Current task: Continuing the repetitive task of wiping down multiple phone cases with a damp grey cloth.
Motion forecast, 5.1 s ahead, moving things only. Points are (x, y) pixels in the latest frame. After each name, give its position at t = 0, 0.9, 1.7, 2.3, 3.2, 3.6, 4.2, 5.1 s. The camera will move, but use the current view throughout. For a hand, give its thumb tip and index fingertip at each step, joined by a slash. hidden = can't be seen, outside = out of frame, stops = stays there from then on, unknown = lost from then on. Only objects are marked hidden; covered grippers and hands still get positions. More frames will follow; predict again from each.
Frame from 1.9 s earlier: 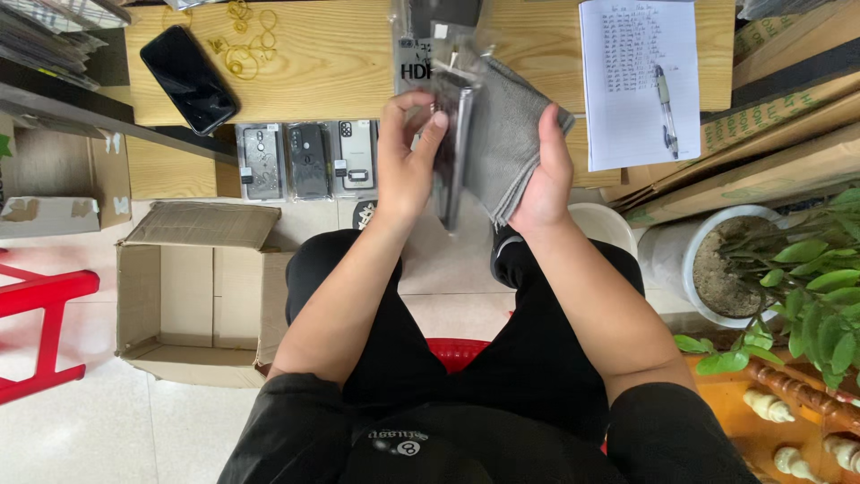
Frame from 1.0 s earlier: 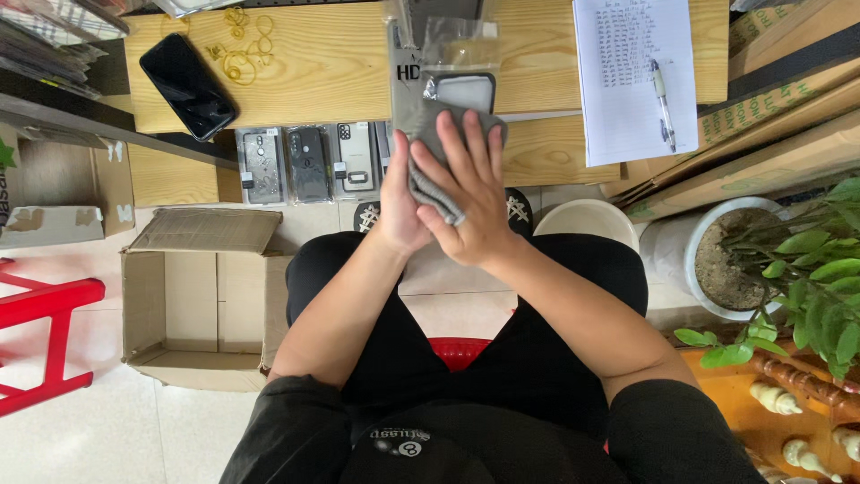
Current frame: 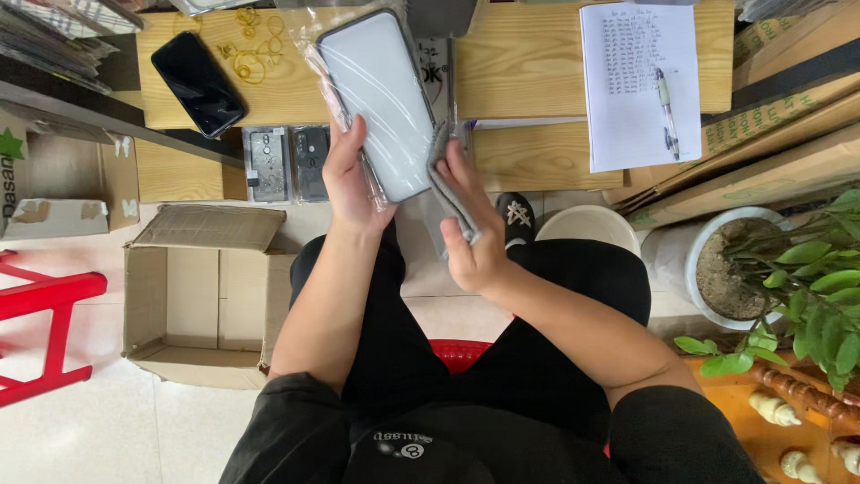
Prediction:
grey cloth: (449, 186) (435, 183) (507, 113) (551, 106) (489, 128) (540, 121) (470, 128) (534, 100)
black phone case in plastic sleeve: (380, 108) (412, 103) (486, 199) (484, 186) (458, 194) (458, 179) (450, 212) (461, 183)
left hand: (359, 124)/(345, 77) (396, 120)/(360, 61) (501, 204)/(497, 133) (472, 203)/(491, 130) (465, 178)/(474, 137) (454, 178)/(468, 110) (463, 184)/(463, 102) (454, 183)/(464, 98)
right hand: (450, 226)/(442, 173) (416, 256)/(401, 196) (504, 138)/(516, 80) (550, 157)/(553, 91) (489, 183)/(468, 129) (541, 143)/(520, 115) (467, 179)/(465, 120) (522, 142)/(504, 130)

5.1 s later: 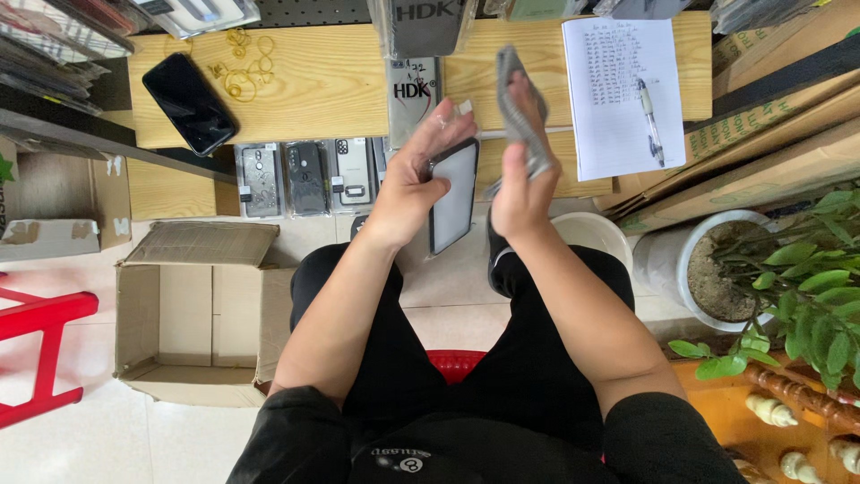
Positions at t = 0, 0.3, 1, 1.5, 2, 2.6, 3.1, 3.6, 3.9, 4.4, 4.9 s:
grey cloth: (521, 114) (448, 136) (483, 145) (466, 146) (503, 134) (445, 151) (446, 148) (493, 155) (465, 146) (500, 146) (475, 193)
black phone case in plastic sleeve: (453, 196) (445, 234) (434, 193) (446, 218) (456, 218) (440, 244) (433, 239) (424, 201) (446, 215) (449, 204) (413, 149)
left hand: (446, 196)/(453, 113) (438, 208)/(453, 140) (436, 177)/(433, 106) (450, 197)/(469, 130) (451, 198)/(457, 118) (443, 207)/(453, 157) (434, 202)/(435, 115) (412, 180)/(404, 102) (438, 200)/(445, 116) (440, 180)/(441, 120) (381, 137)/(388, 109)
right hand: (511, 155)/(493, 144) (438, 211)/(414, 151) (489, 172)/(468, 117) (475, 176)/(470, 117) (529, 125)/(524, 132) (449, 214)/(421, 170) (462, 199)/(433, 169) (532, 153)/(518, 148) (465, 177)/(455, 131) (522, 129)/(520, 139) (452, 164)/(451, 162)

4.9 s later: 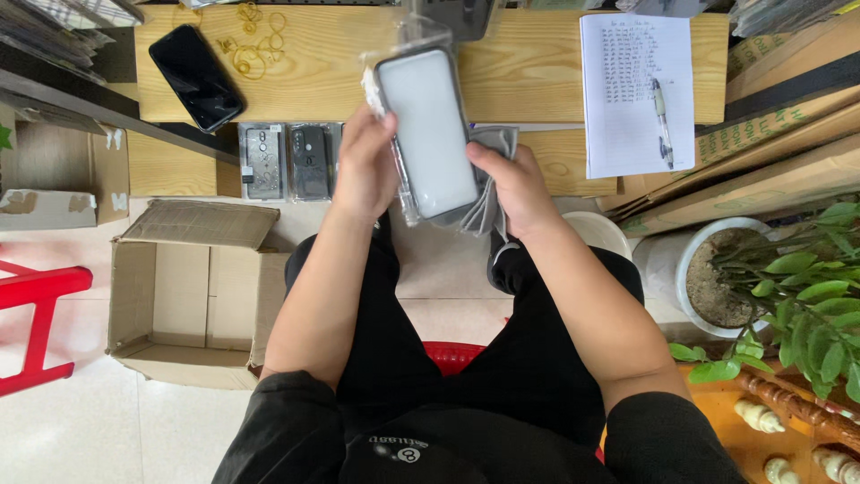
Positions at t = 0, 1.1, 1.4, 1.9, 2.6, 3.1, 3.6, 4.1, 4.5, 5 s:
grey cloth: (486, 181) (495, 135) (535, 125) (451, 208) (504, 145) (545, 128) (474, 176) (537, 126) (528, 139) (458, 183)
black phone case in plastic sleeve: (426, 132) (468, 209) (501, 207) (436, 114) (484, 189) (488, 184) (401, 109) (471, 156) (428, 107) (372, 91)
left hand: (394, 117)/(403, 89) (457, 172)/(490, 139) (508, 219)/(519, 156) (412, 141)/(414, 90) (483, 188)/(494, 135) (491, 208)/(478, 128) (402, 131)/(398, 106) (462, 181)/(464, 172) (438, 130)/(433, 119) (386, 115)/(392, 113)
right hand: (464, 150)/(463, 148) (465, 189)/(474, 130) (534, 149)/(538, 89) (462, 275)/(442, 206) (510, 185)/(502, 118) (596, 130)/(546, 74) (491, 196)/(463, 135) (567, 115)/(551, 80) (569, 128)/(536, 101) (473, 187)/(473, 157)

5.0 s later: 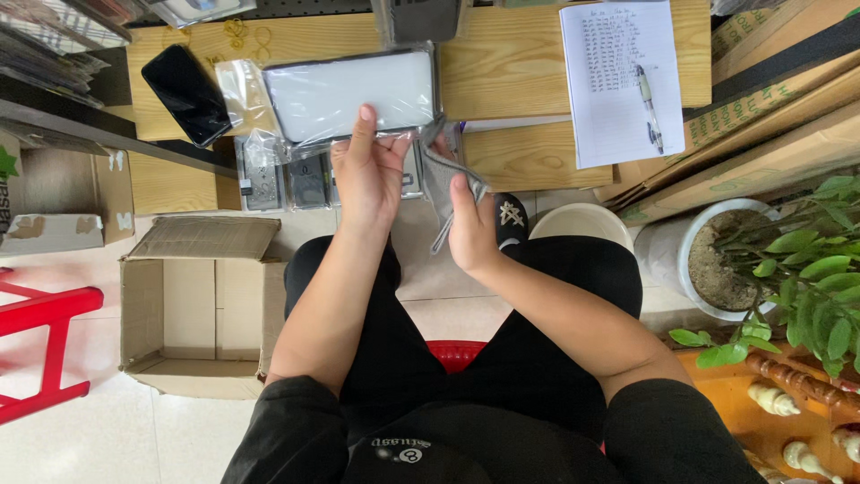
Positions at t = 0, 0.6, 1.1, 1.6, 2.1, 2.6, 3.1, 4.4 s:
grey cloth: (446, 181) (454, 172) (484, 151) (514, 117) (509, 118) (507, 121) (542, 82) (559, 84)
black phone case in plastic sleeve: (352, 97) (326, 164) (369, 158) (417, 98) (428, 80) (421, 80) stops
clear HDK phone case in plastic sleeve: (440, 159) (440, 159) (440, 159) (440, 159) (440, 159) (440, 159) (446, 153) (477, 202)
left hand: (369, 119)/(375, 117) (364, 138)/(377, 78) (323, 118)/(392, 122) (395, 94)/(394, 96) (392, 66)/(372, 38) (389, 58)/(373, 35) (485, 194)/(463, 204) (450, 227)/(448, 227)
right hand: (460, 184)/(460, 155) (479, 130)/(483, 137) (508, 100)/(509, 136) (553, 73)/(547, 94) (545, 75)/(550, 113) (542, 77)/(537, 97) (591, 64)/(571, 58) (627, 52)/(578, 45)

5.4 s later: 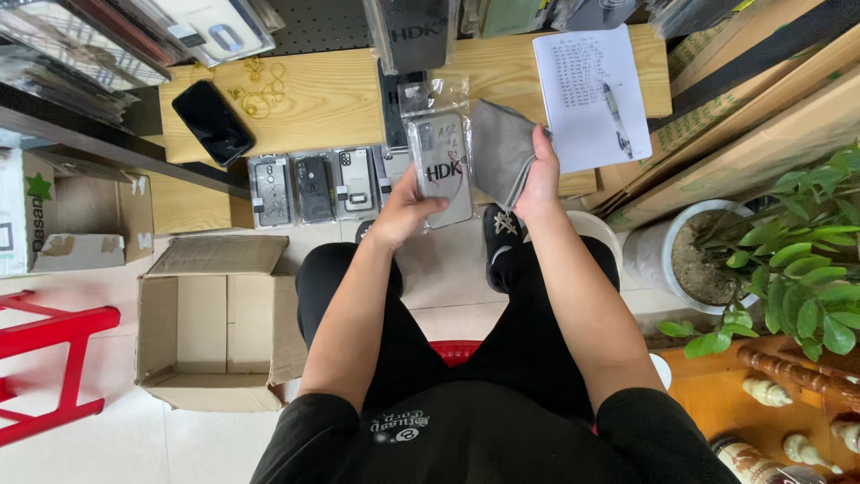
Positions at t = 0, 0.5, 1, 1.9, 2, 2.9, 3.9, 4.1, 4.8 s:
grey cloth: (503, 151) (455, 130) (429, 173) (457, 136) (446, 146) (469, 177) (438, 171) (433, 192) (445, 152)
clear HDK phone case in plastic sleeve: (442, 167) (443, 150) (416, 118) (440, 196) (443, 118) (390, 133) (393, 144) (364, 132) (441, 111)
left hand: (453, 211)/(448, 173) (460, 204)/(461, 148) (385, 152)/(419, 132) (425, 176)/(452, 150) (408, 165)/(446, 139) (383, 144)/(365, 103) (376, 149)/(364, 108) (342, 140)/(320, 99) (407, 180)/(439, 147)
right hand: (540, 131)/(513, 132) (442, 175)/(435, 119) (412, 227)/(396, 184) (432, 191)/(425, 140) (423, 200)/(415, 150) (491, 168)/(487, 152) (435, 204)/(432, 159) (436, 207)/(422, 178) (427, 212)/(417, 159)

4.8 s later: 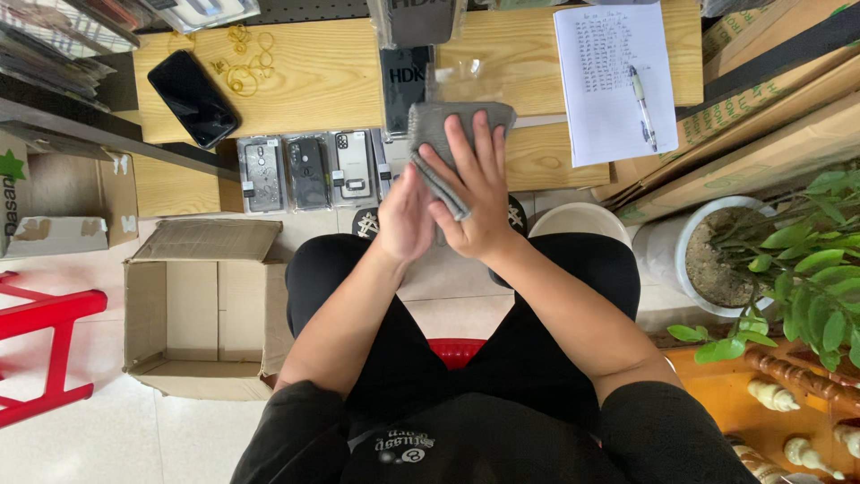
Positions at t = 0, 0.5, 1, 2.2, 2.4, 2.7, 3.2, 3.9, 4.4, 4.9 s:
grey cloth: (454, 145) (407, 194) (469, 173) (501, 130) (515, 123) (488, 149) (486, 144) (472, 169) (430, 187) (484, 126)
clear HDK phone case in plastic sleeve: (450, 97) (336, 115) (394, 117) (425, 134) (416, 134) (416, 143) (392, 114) (414, 128) (430, 121) (462, 204)
left hand: (409, 174)/(445, 136) (299, 127)/(295, 88) (425, 153)/(429, 153) (466, 159)/(471, 158) (450, 163)/(451, 154) (452, 157)/(451, 149) (412, 154)/(405, 119) (424, 171)/(414, 122) (408, 155)/(432, 122) (459, 181)/(478, 142)
right hand: (432, 213)/(422, 152) (419, 234)/(391, 205) (481, 177)/(480, 157) (501, 132)/(513, 103) (536, 115)/(521, 108) (502, 140)/(478, 122) (505, 155)/(497, 151) (470, 147)/(458, 146) (407, 257)/(395, 203) (474, 172)/(480, 115)

